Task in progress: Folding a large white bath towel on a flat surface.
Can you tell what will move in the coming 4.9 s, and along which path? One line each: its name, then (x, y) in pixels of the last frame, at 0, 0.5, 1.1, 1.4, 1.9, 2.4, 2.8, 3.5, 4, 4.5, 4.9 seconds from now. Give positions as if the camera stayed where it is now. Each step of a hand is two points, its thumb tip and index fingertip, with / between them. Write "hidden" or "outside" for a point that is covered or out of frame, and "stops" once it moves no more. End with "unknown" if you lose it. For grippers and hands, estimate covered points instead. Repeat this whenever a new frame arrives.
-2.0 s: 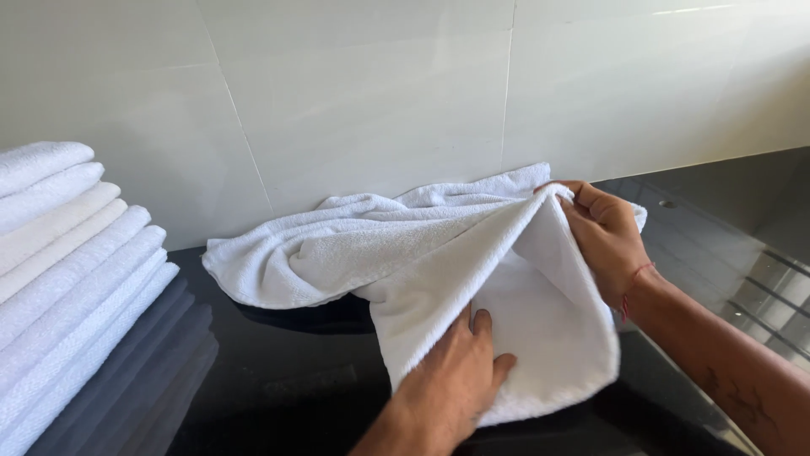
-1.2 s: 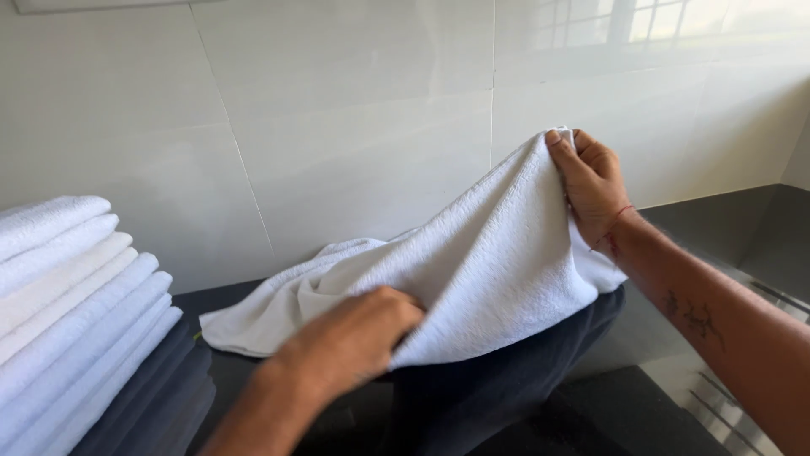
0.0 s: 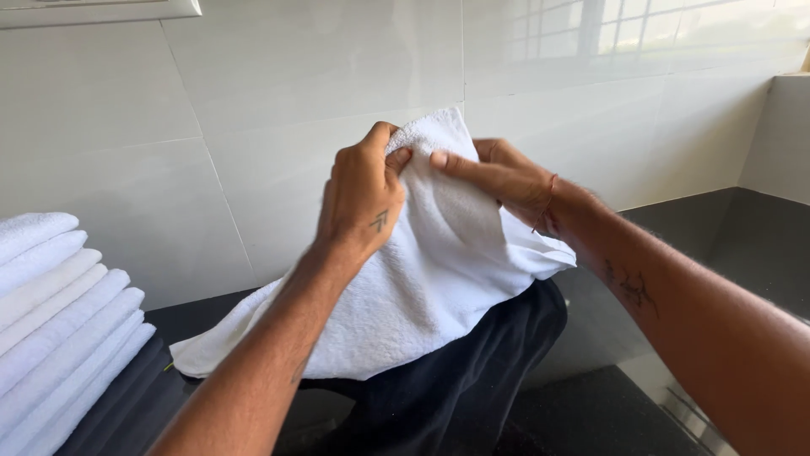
large white bath towel: (405, 272) (380, 254) (377, 248) (366, 282) (385, 258) (400, 318) (427, 221) (422, 285) (428, 347) (424, 354) (420, 365)
left hand: (408, 152)/(403, 155) (338, 114)/(346, 109) (289, 106)/(289, 109) (269, 111)/(268, 106) (246, 126)/(246, 127) (214, 138)/(220, 134) (199, 146)/(213, 136) (177, 282)/(205, 258) (165, 389)/(202, 377) (236, 339)/(209, 359) (203, 352)/(176, 366)
right hand: (440, 150)/(437, 166) (424, 201)/(426, 199) (463, 224)/(470, 197) (481, 322)/(462, 286) (518, 289)/(507, 261) (540, 348)/(513, 310) (579, 159)/(600, 137) (588, 294)/(569, 266) (570, 250)/(584, 265) (575, 278)/(584, 279) (605, 287)/(616, 292)

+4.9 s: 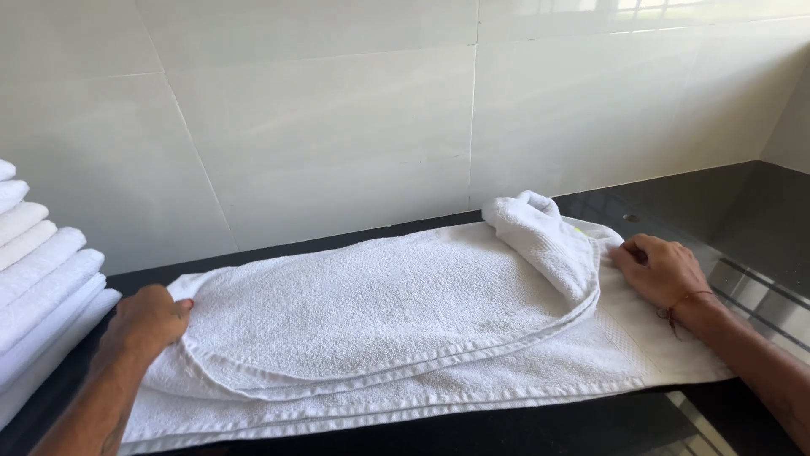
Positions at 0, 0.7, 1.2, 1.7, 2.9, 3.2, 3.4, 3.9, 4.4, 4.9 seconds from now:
large white bath towel: (418, 323) (435, 323) (422, 296) (429, 296) (418, 295) (416, 305) (422, 306) (425, 301) (419, 304) (435, 329)
left hand: (193, 304)/(166, 317) (443, 297)/(441, 273) (486, 312)/(466, 269) (488, 311)/(465, 269) (475, 307)/(458, 267) (462, 308)/(446, 283) (429, 345)/(404, 297) (216, 396)/(233, 342) (140, 388)/(162, 352) (129, 433)/(141, 416)
right hand: (612, 251)/(621, 257) (577, 223)/(580, 207) (545, 217)/(537, 205) (534, 200)/(533, 204) (552, 194)/(564, 208) (533, 231)/(552, 234) (573, 213)/(575, 212) (639, 250)/(636, 263) (693, 280)/(691, 291) (737, 335)/(741, 327)

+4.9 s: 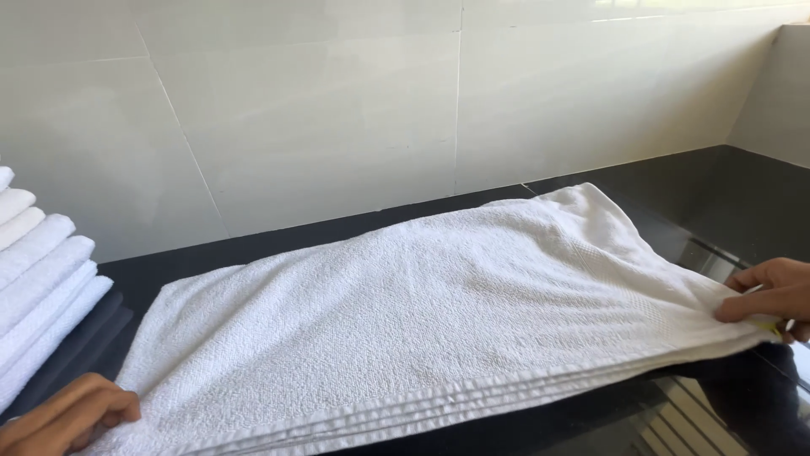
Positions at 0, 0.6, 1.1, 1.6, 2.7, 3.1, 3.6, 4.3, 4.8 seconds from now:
large white bath towel: (430, 317) (418, 313) (401, 290) (399, 300) (395, 315) (399, 309) (411, 305) (409, 295) (409, 324)
left hand: (122, 432)/(134, 416) (168, 297)/(151, 332) (159, 233)/(142, 250) (186, 243)/(129, 213) (186, 295)/(162, 288) (163, 274)/(156, 309) (188, 292)/(184, 288) (185, 279)/(164, 289) (191, 352)/(149, 377)
right hand: (720, 312)/(724, 305) (574, 203)/(601, 211) (588, 166)/(605, 171) (578, 191)/(602, 176) (535, 193)/(538, 173) (323, 411)/(328, 367) (339, 405)/(343, 398) (333, 370)/(340, 344) (482, 273)/(484, 240)

